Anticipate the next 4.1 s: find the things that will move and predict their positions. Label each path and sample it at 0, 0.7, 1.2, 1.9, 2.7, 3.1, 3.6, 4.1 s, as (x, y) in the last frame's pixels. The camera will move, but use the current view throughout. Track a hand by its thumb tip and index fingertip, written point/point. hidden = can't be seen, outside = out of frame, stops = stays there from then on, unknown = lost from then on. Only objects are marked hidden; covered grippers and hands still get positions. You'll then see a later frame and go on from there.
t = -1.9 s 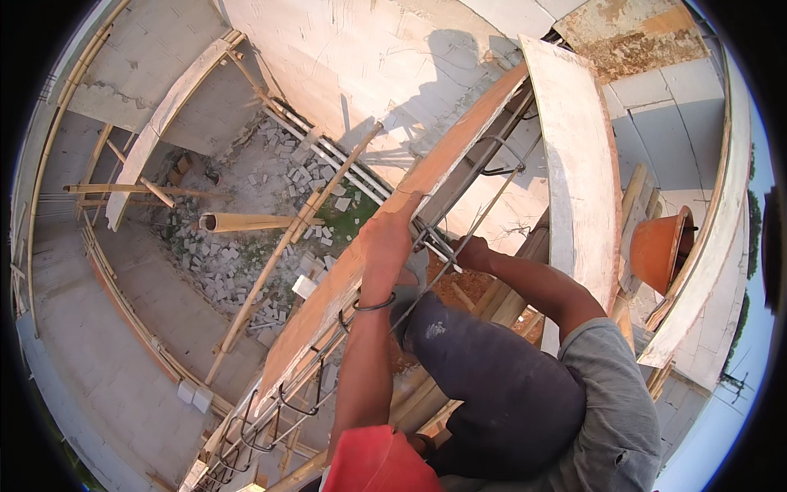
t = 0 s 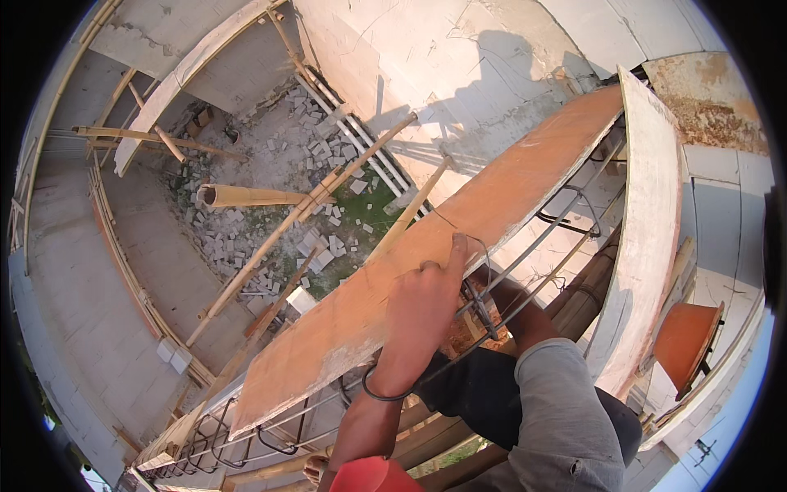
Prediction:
left hand: (441, 283)/(458, 238) (425, 244)/(448, 202) (427, 254)/(452, 208) (426, 253)/(456, 208) (426, 257)/(440, 205) (419, 252)/(420, 232) (392, 283)/(382, 226) unknown
right hand: (441, 237)/(445, 234) (484, 287)/(487, 285) (514, 301)/(512, 295) (519, 261)/(523, 242) (501, 288)/(510, 275) (502, 281)/(510, 271) (515, 304)/(533, 276) (588, 392)/(593, 376)

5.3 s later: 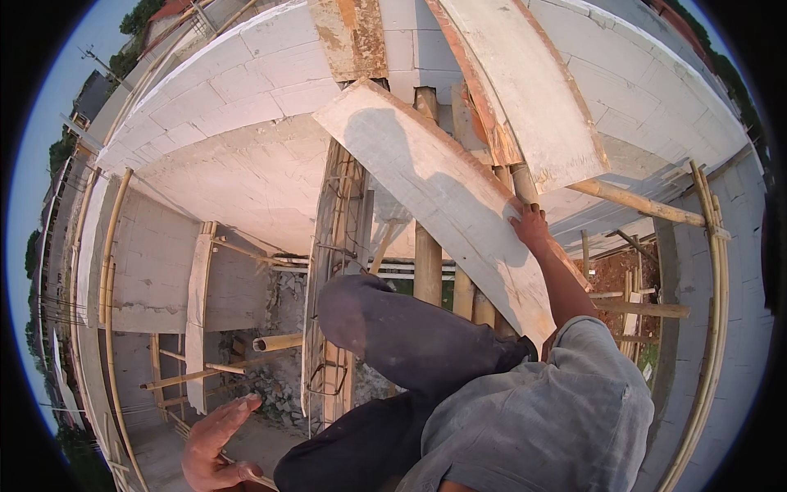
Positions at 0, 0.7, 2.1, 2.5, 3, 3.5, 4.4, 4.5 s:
long whitish plywood board: (455, 197) (461, 203) (247, 258) (289, 314) (302, 331) (250, 320) (196, 344) (193, 363)
left hand: (261, 481)/(241, 422) (301, 477)/(312, 448) (228, 398)/(186, 420) (267, 399)/(265, 407) (282, 388)/(282, 396) (216, 388)/(207, 395) (198, 441)/(191, 427) (191, 434)/(182, 422)
right hand: (510, 221)/(526, 207) (522, 214)/(526, 225) (230, 161)/(224, 143) (240, 276)/(235, 265) (269, 273)/(262, 266) (204, 277)/(207, 253) (147, 289)/(167, 272) (152, 301)/(150, 272)

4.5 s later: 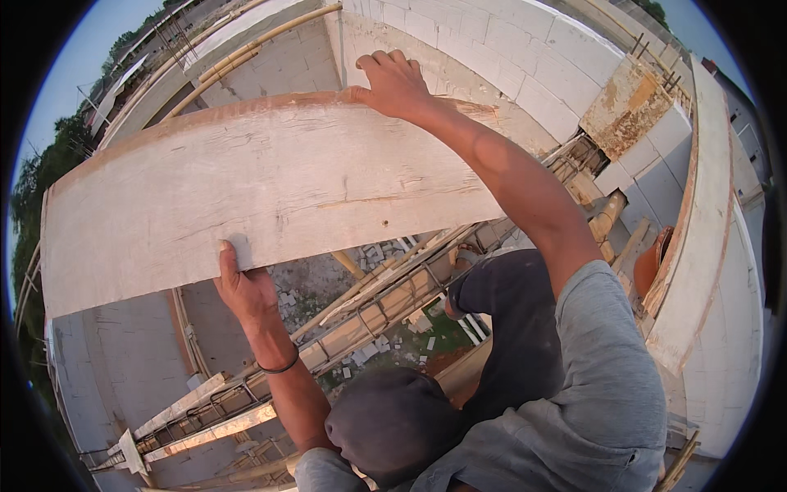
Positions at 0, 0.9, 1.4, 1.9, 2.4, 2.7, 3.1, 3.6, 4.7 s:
long whitish plywood board: (283, 184) (336, 254) (367, 266) (364, 275) (372, 278) (375, 278) (376, 275) (400, 258) (366, 253)
left hand: (227, 242)/(226, 222) (341, 243)/(320, 236) (359, 269)/(353, 271) (359, 273)/(357, 274) (363, 281)/(363, 281) (364, 290)/(357, 288) (366, 293)/(362, 284) (365, 296)/(362, 288) (280, 295)/(282, 286)
right hand: (342, 99)/(364, 79) (389, 200)/(389, 192) (397, 228)/(394, 221) (402, 235)/(398, 229) (408, 246)/(404, 242) (407, 256)/(406, 252) (403, 259)/(398, 255) (495, 191)/(498, 189) (460, 220)/(459, 216)

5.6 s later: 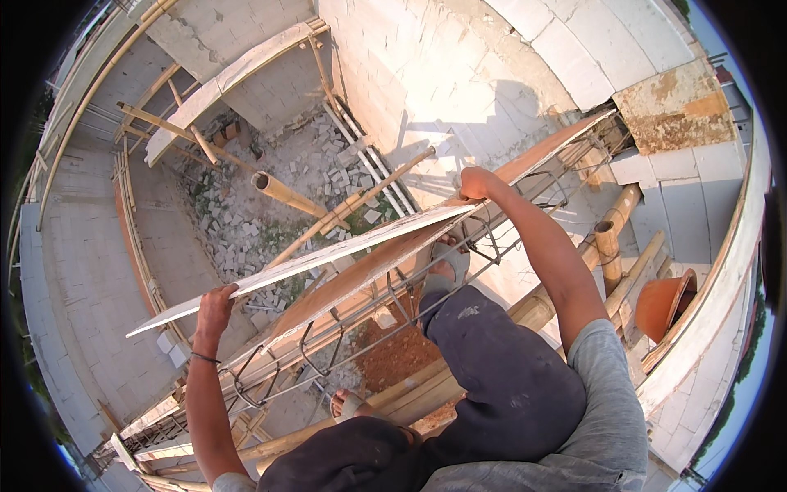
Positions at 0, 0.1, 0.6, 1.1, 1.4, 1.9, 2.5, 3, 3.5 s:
long whitish plywood board: (326, 256) (329, 256) (339, 256) (343, 274) (336, 280) (294, 312) (287, 311) (282, 314) (329, 290)
left hand: (233, 303)/(235, 288) (238, 302)/(241, 288) (261, 305)/(263, 290) (278, 323)/(279, 309) (282, 323)/(282, 310) (298, 313)/(296, 304) (314, 304)/(310, 298) (315, 308)/(309, 300) (243, 349)/(240, 337)
right hand: (464, 197)/(470, 192) (463, 198)/(471, 195) (464, 197)/(468, 187) (475, 193)/(483, 188) (467, 195)/(477, 190) (434, 235)/(425, 223) (399, 250)/(393, 241) (401, 248)/(397, 241) (381, 266)/(389, 259)

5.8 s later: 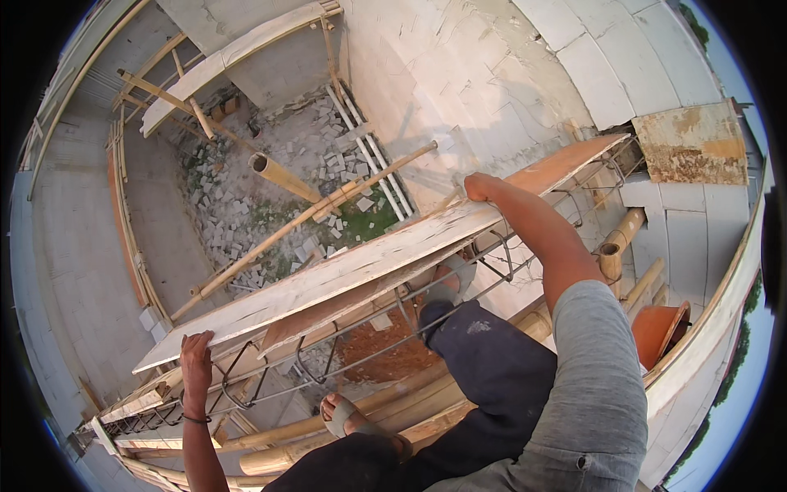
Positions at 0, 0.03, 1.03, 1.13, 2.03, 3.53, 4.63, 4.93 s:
long whitish plywood board: (332, 278) (333, 273) (340, 255) (339, 252) (358, 245) (357, 254) stops
left hand: (208, 350)/(210, 335) (207, 347)/(208, 332) (241, 310)/(238, 283) (249, 299)/(250, 274) (262, 287)/(275, 271) (270, 296)/(286, 275) (275, 301)/(291, 279) (284, 300)/(300, 277)
right hand: (472, 195)/(475, 194) (471, 194)/(474, 192) (400, 251)/(408, 245) (399, 251)/(406, 245) (452, 181)/(454, 180) (470, 193)/(475, 186) (446, 199)/(453, 193) (462, 203)/(471, 202)

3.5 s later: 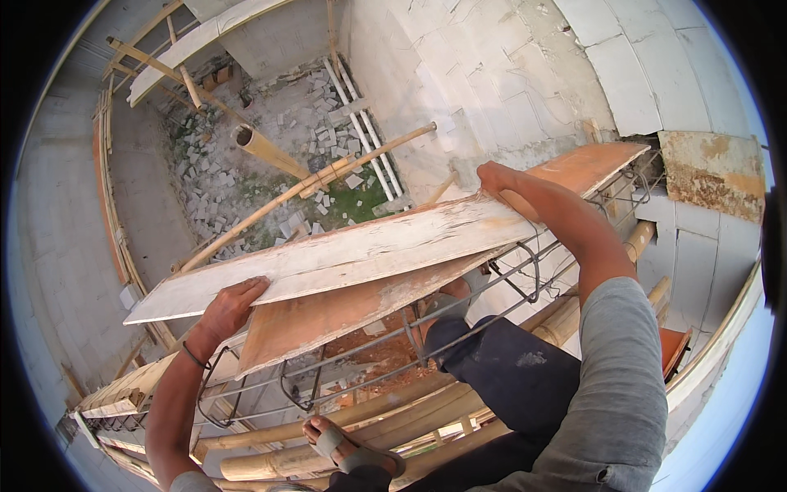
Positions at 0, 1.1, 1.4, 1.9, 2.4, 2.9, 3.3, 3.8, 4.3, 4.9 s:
long whitish plywood board: (350, 256) (352, 260) (352, 263) (267, 319) (257, 333) (258, 321) (280, 318) (280, 323) (291, 313) (275, 311)
left hand: (248, 304)/(267, 281) (254, 310)/(273, 286) (265, 313)/(284, 287) (309, 317)/(318, 302) (306, 327)/(295, 316) (252, 337)/(244, 335) (250, 345)/(239, 339) (231, 385)/(207, 373) (241, 351)/(225, 339) (237, 334)/(237, 324)
right hand: (480, 191)/(486, 183) (454, 196)/(462, 189) (475, 204)/(484, 203) (371, 309)/(360, 277) (368, 300)/(361, 290) (365, 291)/(357, 280) (363, 287)/(355, 271) (350, 284)/(345, 269) (351, 289)/(346, 275) (344, 285)/(350, 264)

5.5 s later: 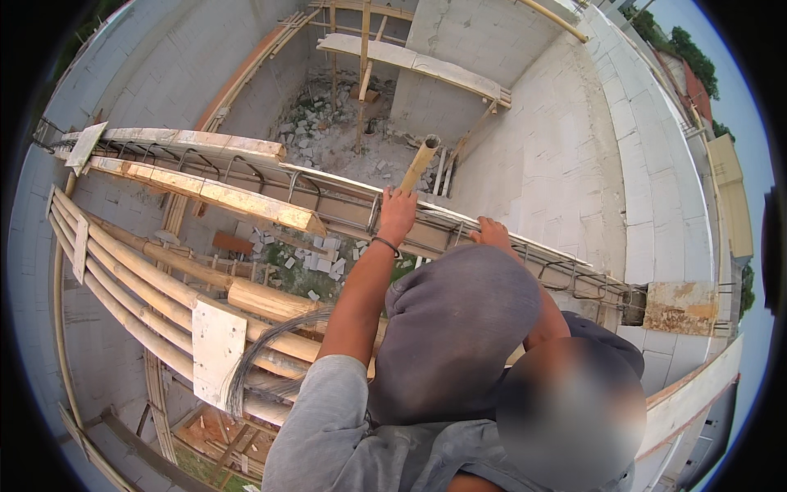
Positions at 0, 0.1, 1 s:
right hand: (470, 233)/(480, 221) (469, 234)/(480, 221) (472, 277)/(475, 252)

